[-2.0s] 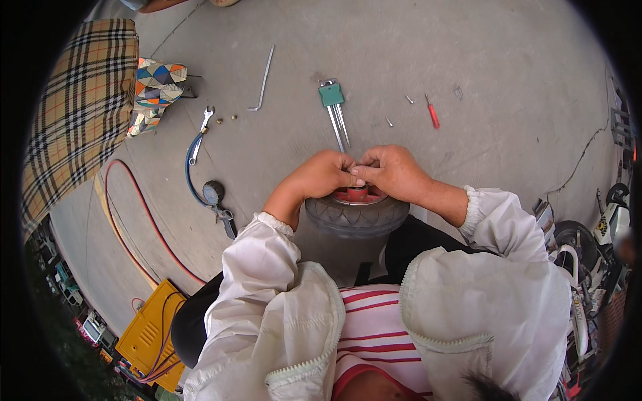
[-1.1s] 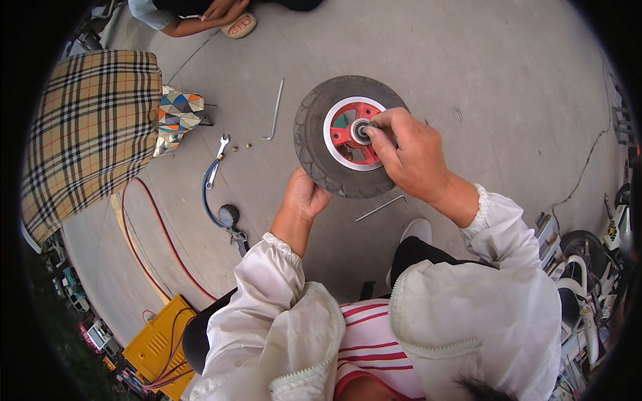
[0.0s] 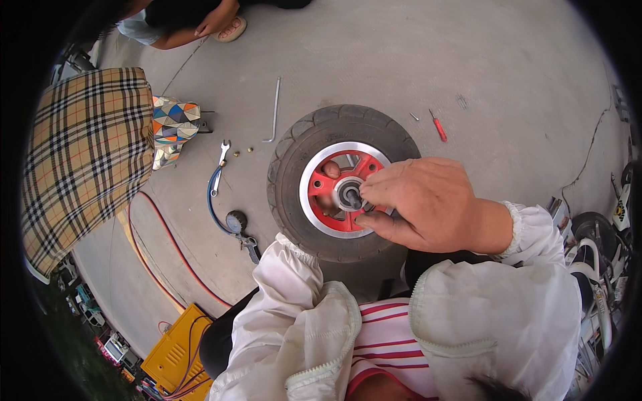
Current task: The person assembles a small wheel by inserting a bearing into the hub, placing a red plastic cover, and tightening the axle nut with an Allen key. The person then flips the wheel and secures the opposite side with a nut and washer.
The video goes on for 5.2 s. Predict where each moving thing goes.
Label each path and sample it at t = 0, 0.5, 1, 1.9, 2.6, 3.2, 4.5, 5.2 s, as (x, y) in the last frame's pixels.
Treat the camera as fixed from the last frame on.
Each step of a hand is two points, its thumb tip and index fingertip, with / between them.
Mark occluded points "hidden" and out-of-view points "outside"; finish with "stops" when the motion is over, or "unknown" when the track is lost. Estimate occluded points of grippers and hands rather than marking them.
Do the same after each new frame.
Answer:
small wheel with red hub: (346, 186) (302, 172) (284, 199) (285, 219) (286, 227) (287, 224) (292, 222) (296, 223)
small silver bolt: (414, 117) (411, 116) (342, 174) (337, 217) (336, 226) (336, 224) (338, 228) (341, 229)
left hand: (305, 182)/(308, 154) (280, 185)/(276, 155) (265, 207)/(253, 174) (280, 231)/(276, 198) (285, 241)/(276, 204) (289, 233)/(278, 199) (286, 229)/(275, 197) (301, 233)/(283, 195)
right hand: (370, 207)/(384, 187) (415, 123)/(419, 116) (360, 164)/(351, 149) (347, 223)/(346, 211) (347, 240)/(343, 226) (347, 234)/(346, 220) (347, 231)/(344, 220) (349, 228)/(349, 218)

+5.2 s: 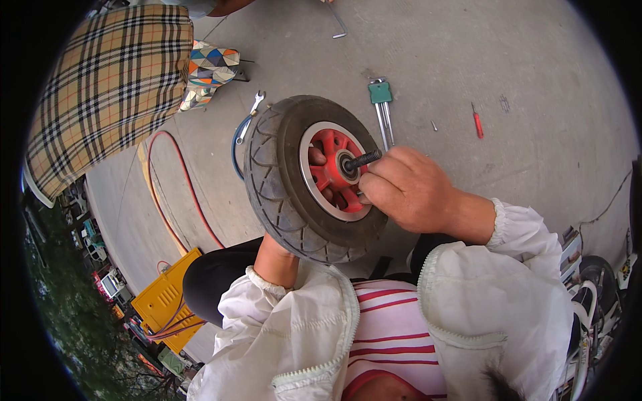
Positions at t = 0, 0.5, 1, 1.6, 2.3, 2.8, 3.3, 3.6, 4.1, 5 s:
small silver bolt: (433, 125) (433, 125) (433, 125) (435, 123) (374, 162) (362, 162) stops
right hand: (370, 195)/(373, 184) (369, 197)/(374, 182) (364, 202)/(371, 184) (437, 128)/(446, 120) (380, 171)/(386, 163) (374, 175)/(367, 164) (371, 173)/(378, 165) (371, 175)/(367, 160) (374, 174)/(368, 161) (376, 172)/(365, 158)

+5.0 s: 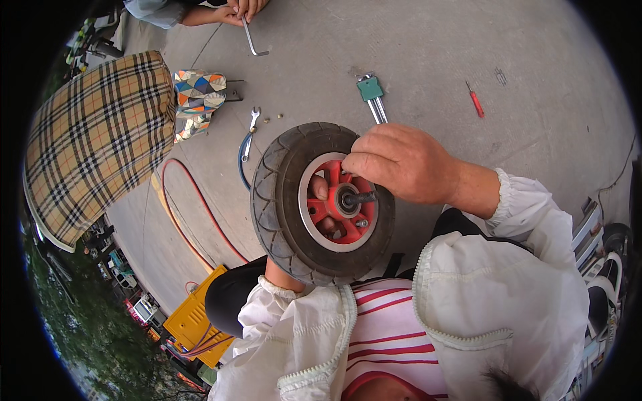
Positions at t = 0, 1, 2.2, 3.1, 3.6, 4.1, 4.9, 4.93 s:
small silver bolt: hidden hidden (412, 128) (346, 180) (335, 195) (336, 193) hidden hidden
right hand: (367, 176)/(351, 165) (368, 176)/(358, 166) (416, 140)/(415, 130) (363, 175)/(358, 166) (343, 203)/(344, 188) (351, 197)/(344, 184) (352, 198)/(344, 188) (351, 200)/(345, 190)

